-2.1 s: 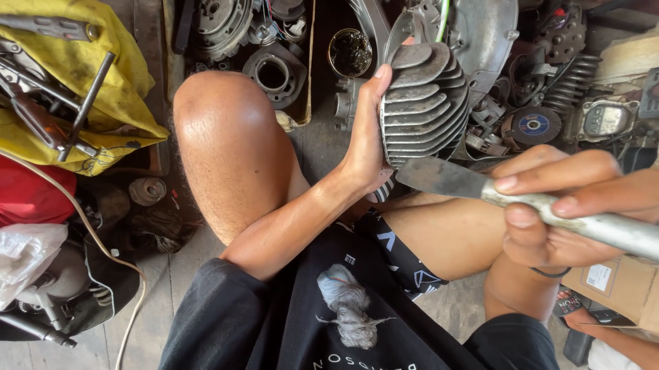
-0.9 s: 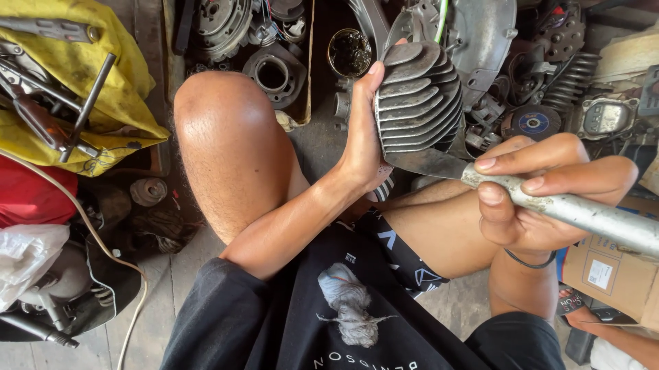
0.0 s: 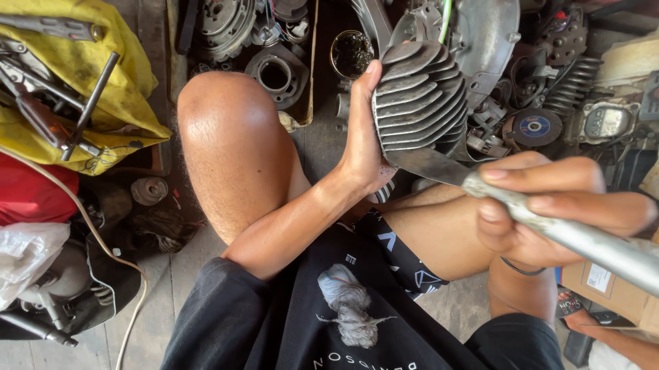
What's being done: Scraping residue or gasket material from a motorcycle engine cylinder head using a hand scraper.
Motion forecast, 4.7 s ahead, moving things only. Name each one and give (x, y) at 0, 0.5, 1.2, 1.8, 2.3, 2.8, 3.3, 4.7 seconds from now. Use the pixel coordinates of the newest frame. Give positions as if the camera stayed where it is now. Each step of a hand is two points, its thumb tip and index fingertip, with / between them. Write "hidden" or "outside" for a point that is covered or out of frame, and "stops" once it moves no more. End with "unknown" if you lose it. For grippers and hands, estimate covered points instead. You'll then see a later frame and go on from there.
grey finned cylinder head: (419, 103) (421, 107) (424, 108) (418, 110) (420, 109) (423, 116) (425, 124) (425, 118)
hand scraper with long metal handle: (530, 211) (547, 200) (553, 202) (571, 210) (525, 200) (537, 194) (556, 207) (534, 221)
left hand: (371, 66)/(425, 60) (380, 70)/(421, 46) (387, 74)/(424, 42) (373, 70)/(426, 51) (376, 68)/(421, 50) (379, 73)/(435, 77) (381, 77)/(442, 86) (385, 82)/(431, 61)
right hand: (499, 208)/(563, 200) (526, 195)/(575, 187) (529, 204)/(579, 194) (553, 225)/(607, 217) (460, 184)/(509, 168) (493, 180)/(559, 168) (528, 194)/(585, 197) (496, 221)/(537, 197)

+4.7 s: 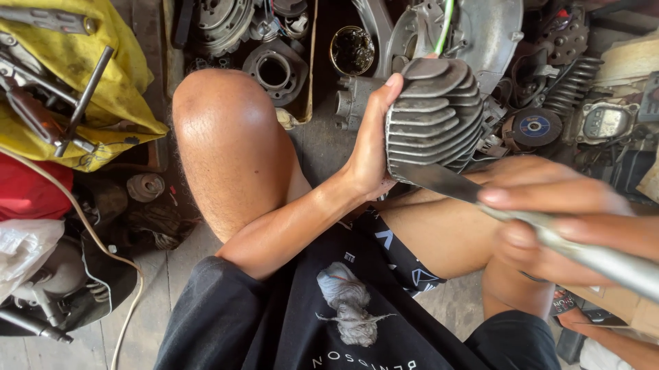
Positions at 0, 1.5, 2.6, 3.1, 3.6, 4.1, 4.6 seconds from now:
hand scraper with long metal handle: (546, 229) (617, 218) (577, 218) (569, 239) (560, 238) (572, 216) (547, 226)
left hand: (394, 81)/(441, 60) (384, 84)/(446, 61) (390, 90)/(443, 74) (386, 87)/(442, 76) (393, 85)/(444, 61) (395, 82)/(448, 66) (397, 85)/(447, 69)
right hand: (505, 228)/(550, 205) (625, 236)/outside (525, 201)/(576, 189) (517, 228)/(567, 220) (513, 233)/(560, 219) (518, 193)/(576, 190) (489, 194)/(519, 202)

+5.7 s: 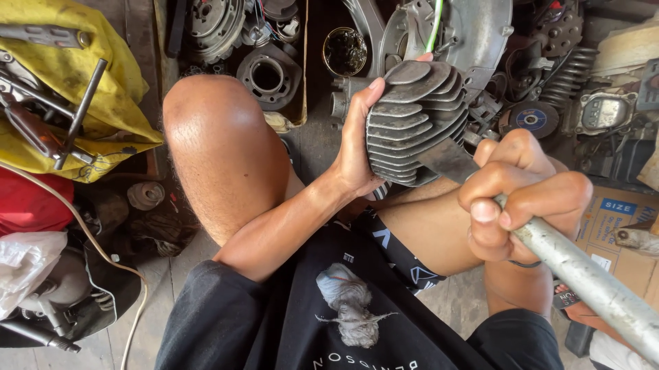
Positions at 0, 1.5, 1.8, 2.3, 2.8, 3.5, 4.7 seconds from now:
grey finned cylinder head: (416, 122) (415, 118) (413, 118) (411, 110) (404, 107) (410, 114) (403, 69)
hand scraper with long metal handle: (533, 232) (527, 228) (503, 238) (517, 227) (516, 205) (561, 148) (589, 110)
left hand: (379, 83)/(431, 59) (379, 82)/(423, 55) (377, 86)/(418, 55) (373, 83)/(404, 51) (366, 84)/(387, 48) (367, 81)/(419, 44) (364, 30)/outside
right hand: (474, 207)/(513, 209) (472, 192)/(505, 197) (449, 202)/(481, 211) (465, 185)/(488, 209) (455, 185)/(497, 173) (470, 119)/(515, 88) (488, 91)/(532, 70)

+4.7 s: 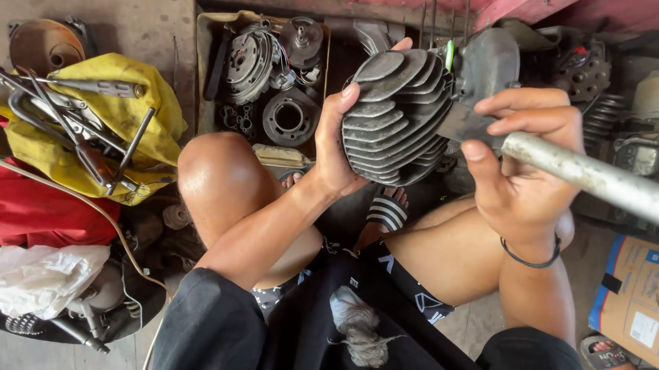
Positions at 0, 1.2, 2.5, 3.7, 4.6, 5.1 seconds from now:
grey finned cylinder head: (396, 117) (397, 118) (373, 103) (367, 101) (394, 117) (402, 124)
hand scraper with long metal handle: (556, 161) (505, 232) (460, 239) (437, 244) (516, 227) (530, 219)
left hand: (358, 88)/(412, 47) (366, 104)/(391, 55) (354, 108)/(330, 47) (345, 107)/(321, 46) (355, 107)/(387, 80) (381, 117)/(406, 51)
right hand: (465, 141)/(503, 124) (432, 197)/(461, 187) (413, 185)/(440, 182) (396, 190)/(425, 183) (450, 189)/(474, 182) (465, 211)/(485, 201)

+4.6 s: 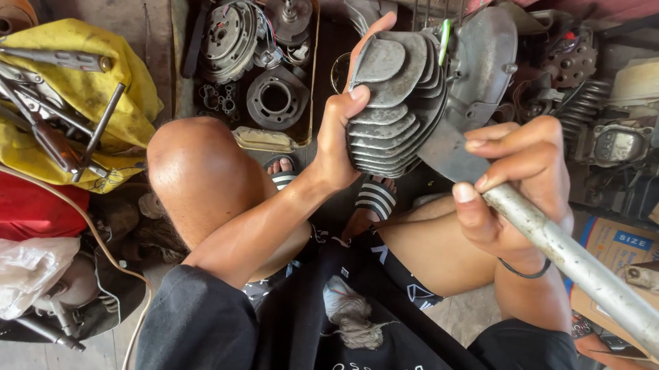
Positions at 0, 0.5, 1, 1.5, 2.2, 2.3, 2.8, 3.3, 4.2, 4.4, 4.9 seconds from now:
grey finned cylinder head: (397, 104) (409, 112) (403, 97) (420, 122) (403, 93) (409, 101) (415, 108) (411, 105) (385, 82) (388, 85) (379, 80)
hand scraper with long metal handle: (530, 223) (544, 214) (514, 223) (564, 183) (523, 211) (541, 188) (571, 196) (551, 202) (516, 214) (492, 232) (444, 245)
left hand: (358, 92)/(390, 62) (388, 104)/(415, 31) (382, 96)/(387, 20) (402, 114)/(435, 38) (382, 95)/(371, 17) (390, 99)/(392, 18) (395, 99)/(414, 20) (396, 104)/(402, 21) (370, 81)/(337, 10) (369, 82)/(343, 10) (362, 87)/(325, 9)
right hand: (461, 183)/(486, 175) (475, 205)/(497, 195) (440, 196)/(462, 189) (516, 203)/(522, 186) (449, 194)/(469, 183) (476, 195)/(495, 182) (525, 207)/(540, 193) (486, 205)/(503, 191) (456, 189)/(481, 175) (430, 179)/(465, 177) (403, 187)/(434, 184)

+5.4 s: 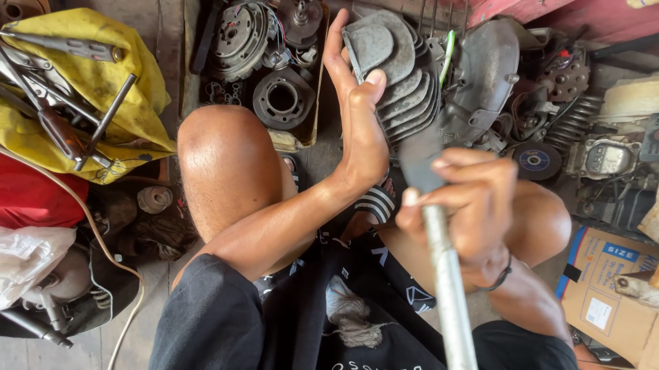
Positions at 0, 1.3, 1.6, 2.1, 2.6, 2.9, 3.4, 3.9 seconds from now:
grey finned cylinder head: (396, 80) (416, 97) (413, 109) (407, 124) (406, 133) (409, 137) stops
hand scraper with long metal handle: (440, 244) (498, 256) (537, 239) (552, 227) (552, 214) (558, 196) (579, 200) (575, 211)
left hand: (378, 85)/(345, 16) (387, 98)/(397, 11) (369, 90)/(399, 106) (380, 94)/(431, 60) (384, 102)/(428, 75) (387, 106)/(430, 80) (387, 109)/(431, 79) (390, 111)/(429, 81)
right hand: (404, 190)/(431, 188) (434, 214)/(461, 209) (470, 209)/(497, 204) (477, 211)/(526, 195) (477, 198)/(518, 184) (496, 189)/(540, 167) (555, 193)/(587, 177) (526, 188)/(582, 181)

